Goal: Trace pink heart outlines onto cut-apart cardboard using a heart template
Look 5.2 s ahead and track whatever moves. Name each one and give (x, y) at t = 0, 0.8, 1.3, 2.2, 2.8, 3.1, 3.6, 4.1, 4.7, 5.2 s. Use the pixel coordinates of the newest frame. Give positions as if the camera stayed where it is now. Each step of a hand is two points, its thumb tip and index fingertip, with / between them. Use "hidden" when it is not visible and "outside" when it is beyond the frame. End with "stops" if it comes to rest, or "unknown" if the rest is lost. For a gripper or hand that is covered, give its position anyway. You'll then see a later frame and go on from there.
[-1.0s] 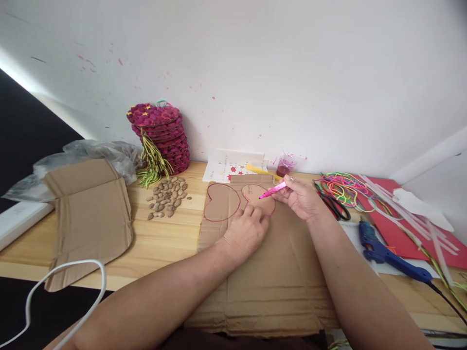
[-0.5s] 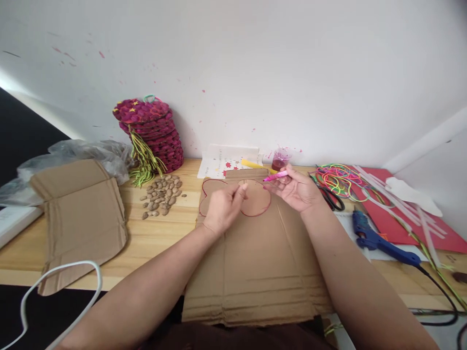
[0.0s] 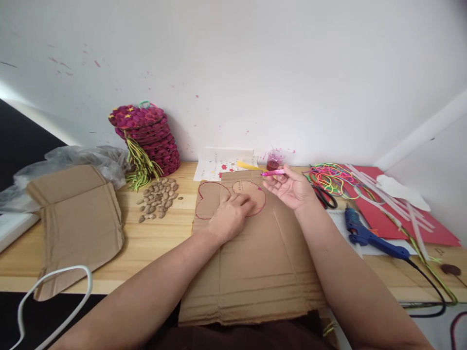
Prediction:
pink marker pen: (274, 173) (263, 182) (264, 182) (267, 180) (248, 170) (250, 174) (253, 173) (253, 172) (276, 144) (291, 134)
left hand: (245, 209)/(255, 205) (246, 210)/(256, 206) (241, 208)/(254, 206) (255, 209)/(254, 197) (252, 215)/(251, 202) (252, 214)/(251, 201) (254, 207)/(247, 203) (249, 207)/(251, 194) (251, 207)/(254, 197) (252, 207)/(257, 195)
right hand: (282, 165)/(281, 168) (273, 168)/(274, 177) (273, 167)/(275, 177) (276, 167)/(279, 174) (258, 157)/(260, 166) (257, 162)/(259, 170) (261, 161)/(263, 170) (259, 162)/(264, 171) (285, 131)/(287, 140) (296, 125)/(295, 129)

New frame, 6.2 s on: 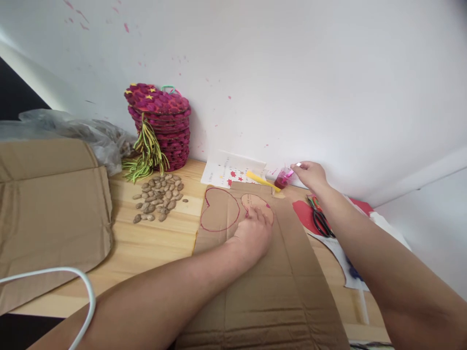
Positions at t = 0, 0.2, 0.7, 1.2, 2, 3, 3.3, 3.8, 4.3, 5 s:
pink marker pen: (291, 172) (291, 171) (296, 170) (290, 177) (279, 189) (282, 189) stops
cardboard heart template: (258, 210) (257, 210) (257, 210) (258, 210) (258, 214) (259, 215) (259, 215) (260, 216) (260, 217) (264, 218)
left hand: (261, 227)/(265, 214) (263, 228)/(265, 215) (264, 230)/(269, 217) (261, 230)/(267, 217) (252, 206)/(253, 204) (242, 200)/(245, 189) (243, 202)/(245, 189) (242, 203)/(247, 192) (243, 204)/(248, 194) (259, 199)/(253, 204)

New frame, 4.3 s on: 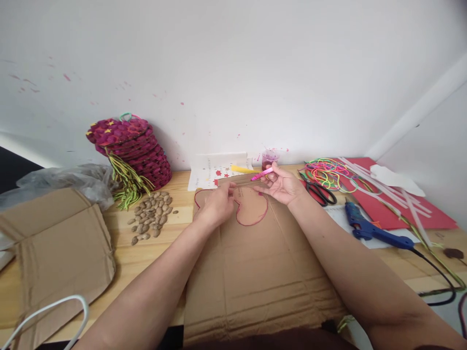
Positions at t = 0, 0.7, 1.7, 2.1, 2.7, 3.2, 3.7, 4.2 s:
pink marker pen: (263, 174) (264, 173) (267, 171) (263, 173) (238, 185) (232, 185) stops
left hand: (230, 199)/(234, 188) (240, 191)/(239, 197) (249, 214)/(262, 207) (253, 219)/(259, 214) (284, 237)/(262, 210) (284, 239)/(261, 211) stops
right hand: (270, 164)/(271, 167) (271, 163)/(271, 166) (276, 162)/(275, 166) (272, 162)/(270, 166) (236, 176)/(238, 182) (230, 179)/(232, 185) stops

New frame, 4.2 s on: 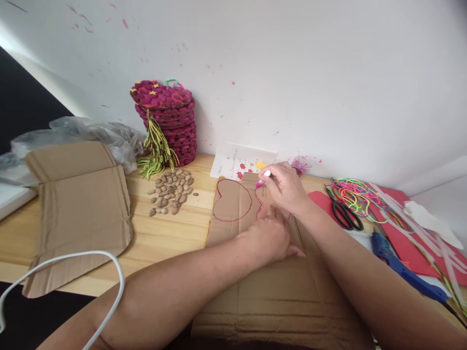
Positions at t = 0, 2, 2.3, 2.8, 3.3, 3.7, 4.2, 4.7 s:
pink marker pen: (263, 181) (263, 185) (262, 187) (264, 190) (267, 193) (269, 196) (269, 200) (268, 204)
left hand: (307, 255)/(283, 217) (306, 255)/(284, 215) (305, 256)/(282, 215) (305, 257)/(282, 217) (306, 257)/(280, 222) (304, 258)/(280, 222) (310, 267)/(282, 223) (309, 270)/(287, 222)
right hand: (260, 176)/(261, 182) (263, 183)/(261, 188) (264, 184)/(262, 190) (266, 187)/(264, 194) (270, 190)/(267, 198) (272, 193)/(269, 200) (270, 197)/(268, 202) (269, 203)/(266, 208)

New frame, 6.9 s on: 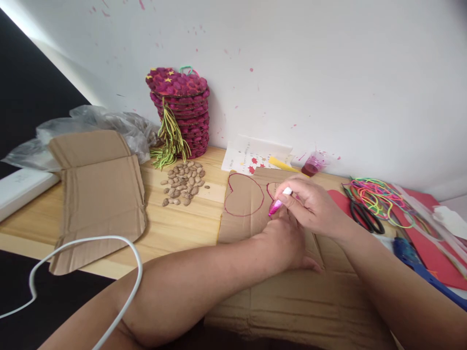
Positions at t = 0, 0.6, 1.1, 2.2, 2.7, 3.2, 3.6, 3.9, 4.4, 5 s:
pink marker pen: (279, 202) (279, 195) (281, 192) (283, 191) (286, 185) (284, 188) (284, 187) (312, 162) (342, 146) (330, 153)
left hand: (323, 272)/(294, 221) (324, 271)/(300, 216) (326, 271)/(302, 213) (325, 270)/(302, 213) (328, 268)/(302, 212) (325, 263)/(298, 212) (324, 262)/(299, 210) (321, 251)/(298, 211) (320, 243)/(298, 213) (320, 243)/(295, 216)
right hand: (279, 195)/(278, 204) (280, 185)/(279, 193) (284, 181)/(282, 188) (285, 181)/(283, 187) (290, 173)/(288, 179) (287, 177)/(285, 184) (286, 177)/(285, 183) (321, 148)/(314, 156) (352, 132)/(344, 141) (333, 144)/(330, 153)

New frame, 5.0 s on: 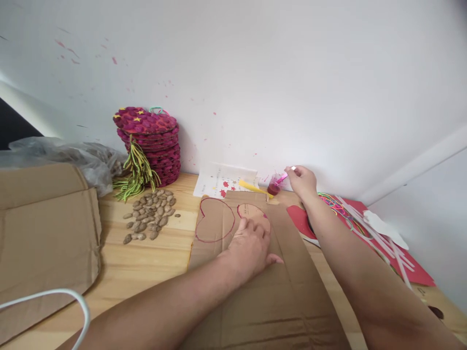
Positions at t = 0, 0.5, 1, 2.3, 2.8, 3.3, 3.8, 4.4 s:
pink marker pen: (285, 175) (281, 174) (251, 193) (250, 193) (252, 193) (256, 193) (260, 194) (264, 196)
right hand: (285, 168)/(285, 175) (289, 164)/(283, 168) (255, 183)/(253, 187) (252, 184)/(251, 189) (255, 184)/(253, 189) (259, 185)/(257, 188) (264, 185)/(260, 190) (269, 187)/(266, 192)

